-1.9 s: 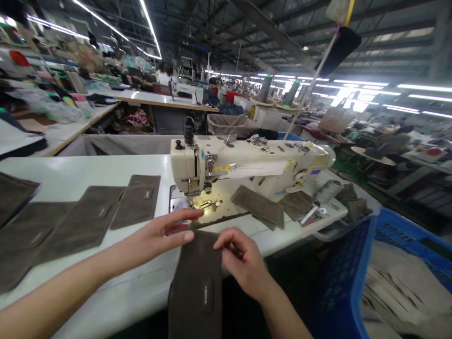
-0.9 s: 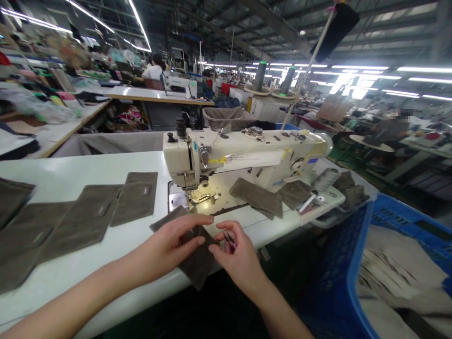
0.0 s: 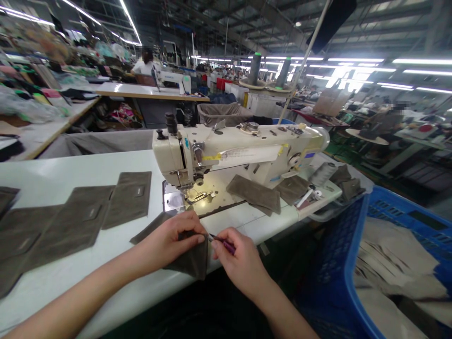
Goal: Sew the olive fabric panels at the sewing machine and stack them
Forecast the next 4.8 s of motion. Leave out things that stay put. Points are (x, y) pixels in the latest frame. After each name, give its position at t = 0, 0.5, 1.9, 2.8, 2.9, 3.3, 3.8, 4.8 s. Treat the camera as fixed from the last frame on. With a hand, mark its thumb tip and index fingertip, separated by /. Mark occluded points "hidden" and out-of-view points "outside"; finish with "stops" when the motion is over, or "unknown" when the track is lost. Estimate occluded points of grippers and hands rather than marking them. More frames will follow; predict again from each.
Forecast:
olive fabric panel: (181, 250) (183, 248) (180, 232) (174, 247) (173, 246) (173, 243) (173, 241) (172, 229)
pink thread snips: (223, 243) (221, 237) (229, 239) (206, 280) (206, 278) hidden hidden hidden
left hand: (203, 236)/(206, 243) (204, 234)/(203, 244) (174, 200)/(174, 203) (180, 201)/(177, 206) (180, 201)/(176, 205) (179, 198)/(174, 203) (179, 198)/(174, 203) (169, 280)/(194, 264)
right hand: (213, 243)/(215, 250) (212, 236)/(216, 245) (221, 234)/(217, 235) (210, 268)/(194, 271) (207, 267)/(196, 271) (199, 272)/(197, 270) (201, 271)/(198, 269) (205, 273)/(197, 265)

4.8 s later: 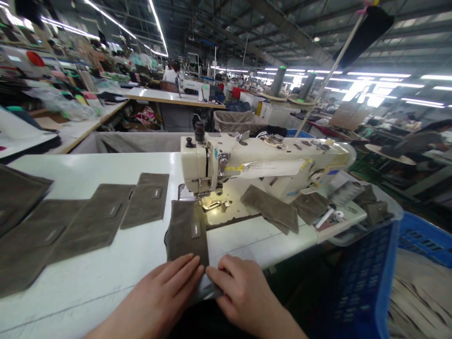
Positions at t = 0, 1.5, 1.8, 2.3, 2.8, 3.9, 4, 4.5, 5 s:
olive fabric panel: (186, 235) (184, 200) (182, 193) (179, 184) (177, 184) (175, 206) (174, 208) (169, 202) (143, 214)
left hand: (180, 292)/(206, 277) (196, 232)/(200, 227) (195, 223)/(199, 217) (194, 211)/(199, 208) (194, 211)/(199, 207) (167, 215)/(174, 213) (167, 201)/(167, 204) (166, 188)/(161, 186) (143, 203)/(135, 198)
right hand: (216, 289)/(208, 278) (208, 229)/(203, 225) (207, 221)/(202, 217) (209, 221)/(203, 217) (210, 233)/(203, 224) (215, 234)/(204, 225) (215, 234)/(204, 225) stops

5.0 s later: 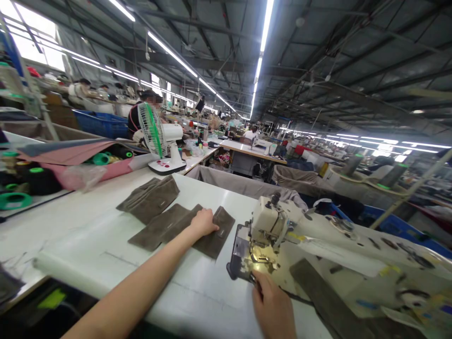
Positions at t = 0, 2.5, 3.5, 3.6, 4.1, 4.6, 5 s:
stack of olive fabric panels: (150, 198) (153, 203) (195, 268) (197, 268) stops
pink thread snips: (254, 280) hidden (274, 281) stops
left hand: (218, 224)/(214, 218) (161, 198)/(152, 194) (197, 248)/(198, 223) (197, 254)/(198, 231) (194, 248)/(202, 245) (187, 245)/(202, 245) (192, 268)/(201, 243)
right hand: (262, 287)/(252, 274) (260, 278)/(259, 271) (207, 251)/(226, 218) (210, 249)/(221, 221) (224, 238)/(230, 223) (223, 234)/(228, 238) (223, 235)/(228, 236)

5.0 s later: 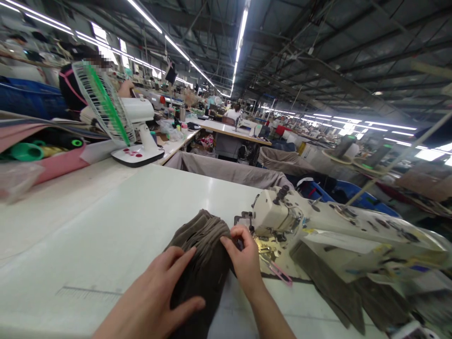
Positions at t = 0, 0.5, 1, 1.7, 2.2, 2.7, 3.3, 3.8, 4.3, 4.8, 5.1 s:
stack of olive fabric panels: (199, 273) (204, 269) (199, 265) (199, 259) (199, 261) (198, 262) (195, 266) (197, 268) (191, 270) (179, 270) (188, 271)
left hand: (193, 285)/(199, 251) (204, 296)/(202, 270) (188, 280)/(186, 272) (183, 283)/(191, 254) (183, 248)/(196, 248) (188, 252)/(193, 262) (194, 253)/(193, 238) (199, 258)/(197, 239) (189, 246)/(191, 234) (185, 248)/(179, 244) (183, 263)/(185, 248)
right hand: (224, 238)/(230, 237) (232, 236)/(230, 236) (225, 237)/(224, 236) (210, 252)/(218, 229) (212, 253)/(224, 234) (216, 239)/(224, 226) (205, 243)/(212, 227) (210, 247)/(217, 226) (201, 241)/(210, 224) (193, 243)/(203, 232) (197, 256)/(208, 232)

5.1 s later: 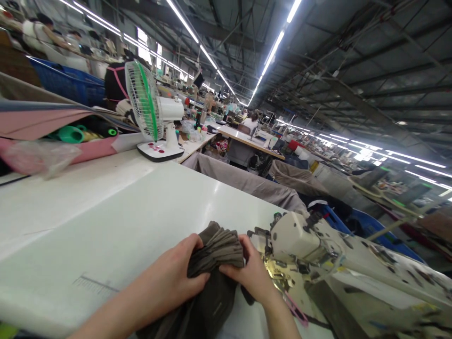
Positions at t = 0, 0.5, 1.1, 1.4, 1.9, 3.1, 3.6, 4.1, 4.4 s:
stack of olive fabric panels: (205, 284) (211, 283) (210, 294) (206, 285) (204, 284) (196, 274) (217, 282) (226, 291) (236, 282)
left hand: (201, 274)/(203, 257) (203, 294)/(212, 244) (204, 257)/(205, 261) (204, 237)/(201, 255) (199, 275)/(202, 247) (200, 264)/(196, 223) (214, 272)/(207, 245) (222, 276)/(211, 250) (226, 281)/(218, 250)
right hand: (217, 269)/(227, 244) (221, 285)/(234, 251) (232, 318)/(241, 260) (228, 257)/(230, 242) (222, 252)/(229, 244) (210, 243)/(224, 226) (251, 278)/(257, 268) (263, 315)/(257, 319) (269, 305)/(271, 294)

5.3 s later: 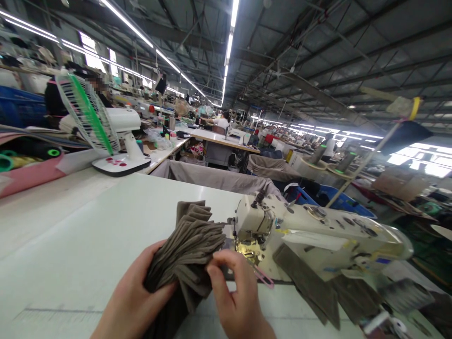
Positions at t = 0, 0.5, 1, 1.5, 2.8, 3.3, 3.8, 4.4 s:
stack of olive fabric panels: (184, 264) (186, 265) (182, 262) (181, 259) (180, 264) (182, 276) stops
left hand: (174, 274)/(172, 246) (172, 275)/(173, 247) (165, 277)/(167, 246) (165, 278)/(164, 249) (159, 280)/(164, 250) (160, 294)/(171, 259) (154, 293)/(166, 257) (154, 292)/(166, 255)
right hand: (216, 272)/(213, 261) (208, 266)/(209, 258) (216, 269)/(216, 259) (212, 273)/(209, 278) (211, 268)/(206, 268) (208, 267)/(207, 261) (212, 269)/(212, 265) (212, 270)/(212, 264)

